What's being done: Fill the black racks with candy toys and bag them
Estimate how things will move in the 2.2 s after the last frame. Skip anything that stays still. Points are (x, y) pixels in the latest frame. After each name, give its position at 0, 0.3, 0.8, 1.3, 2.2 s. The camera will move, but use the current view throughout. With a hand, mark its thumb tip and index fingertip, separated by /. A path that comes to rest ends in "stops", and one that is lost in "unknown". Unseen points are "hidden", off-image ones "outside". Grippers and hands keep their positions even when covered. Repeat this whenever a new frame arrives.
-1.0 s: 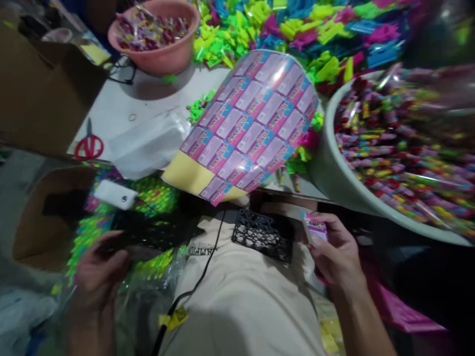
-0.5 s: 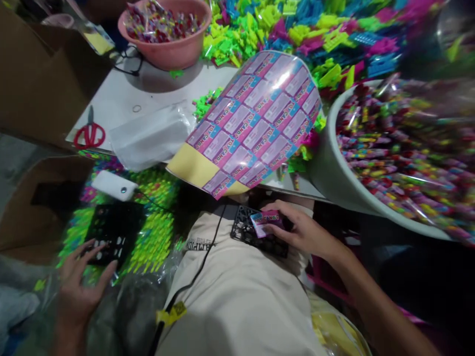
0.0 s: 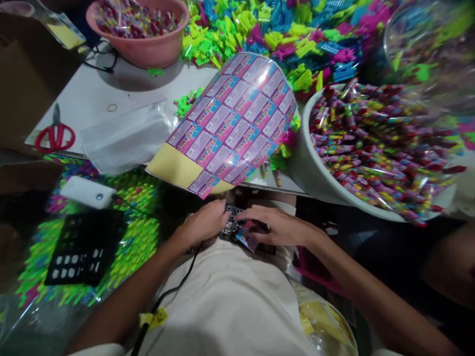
black perforated rack: (241, 227) (265, 241) (259, 230) (268, 250) (271, 255)
toy candy sticker: (249, 234) (265, 227) (283, 215) (265, 225) (262, 222)
left hand: (231, 212)/(232, 212) (245, 220)/(244, 215) (254, 217)/(250, 201) (255, 186)/(273, 204) (261, 193)/(277, 206)
right hand: (252, 233)/(235, 219) (263, 226)/(258, 208) (284, 212)/(289, 203) (265, 229)/(266, 213) (263, 227)/(260, 212)

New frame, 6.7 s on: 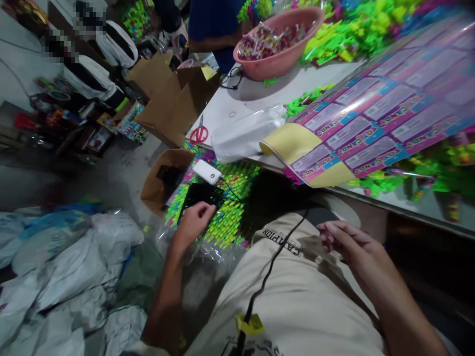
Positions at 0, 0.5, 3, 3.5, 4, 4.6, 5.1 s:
toy candy sticker: hidden hidden (308, 163) (351, 154) (350, 157) (347, 162) (377, 153)
sheet of pink stickers: (371, 119) (371, 119) (449, 87) outside (451, 89) (425, 84) (467, 77)
left hand: (215, 206)/(214, 212) (214, 196)/(193, 185) (317, 170)/(297, 178) (351, 165)/(331, 167) (341, 174)/(331, 180) (332, 182)/(340, 183) (332, 187)/(348, 179)
right hand: (326, 225)/(320, 228) (341, 224)/(337, 225) unknown

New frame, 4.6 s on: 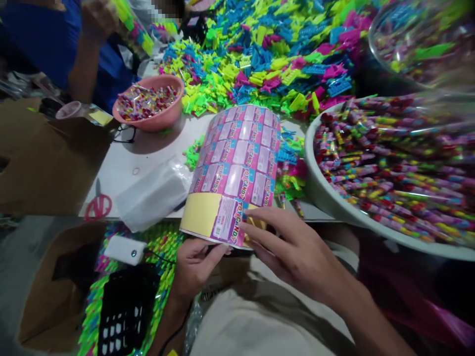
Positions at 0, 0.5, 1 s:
toy candy sticker: (229, 221) (238, 218) (255, 192)
right hand: (259, 242)/(246, 226) (266, 239)/(247, 235) (272, 191)/(263, 195)

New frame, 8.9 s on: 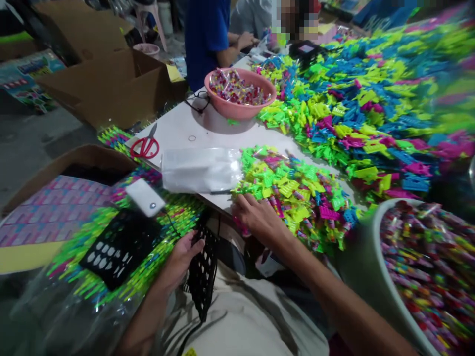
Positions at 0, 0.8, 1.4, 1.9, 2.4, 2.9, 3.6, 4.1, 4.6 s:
black perforated rack: (203, 269) (202, 262) (295, 252) (300, 289) (274, 299) (247, 268) (259, 260) (263, 273) (268, 270)
pink candy toy: (240, 220) (252, 216) (392, 280) (325, 248) (269, 273) (241, 234) (256, 222) (253, 230) (255, 228)
green candy toy: hidden hidden hidden hidden hidden hidden (295, 222) (277, 236) (260, 242)
left hand: (206, 240)/(208, 232) (196, 242)/(200, 232) (309, 250)/(310, 225) (308, 259)/(298, 231) (270, 265)/(258, 245) (244, 231)/(242, 226) (258, 225)/(252, 221) (268, 251)/(258, 221) (267, 241)/(259, 220)
right hand: (241, 213)/(238, 212) (254, 227)/(257, 226) (351, 267)/(336, 253) (306, 250)/(298, 238) (272, 269)/(260, 258) (263, 206)/(266, 203) (281, 230)/(284, 238) (269, 242)/(263, 238) (272, 242)/(265, 236)

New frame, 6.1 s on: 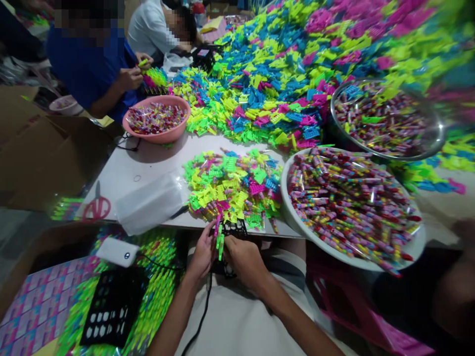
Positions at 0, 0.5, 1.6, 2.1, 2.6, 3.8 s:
black perforated rack: (234, 245) (235, 251) (234, 242) (237, 246) (237, 251) (244, 248)
green candy toy: (220, 243) (221, 241) (221, 243) (221, 237) (217, 233) (225, 238)
yellow candy toy: hidden hidden (235, 254) (224, 258) (219, 249) (233, 256)
left hand: (219, 233)/(216, 221) (222, 234)/(216, 220) (227, 236)/(216, 221) (229, 238)/(217, 221) (224, 238)/(219, 228) (231, 245)/(242, 244)
right hand: (226, 247)/(225, 248) (251, 208)/(252, 210) (230, 256)/(230, 253) (236, 252)/(236, 251) (263, 220)/(266, 225) (243, 266)/(244, 274)

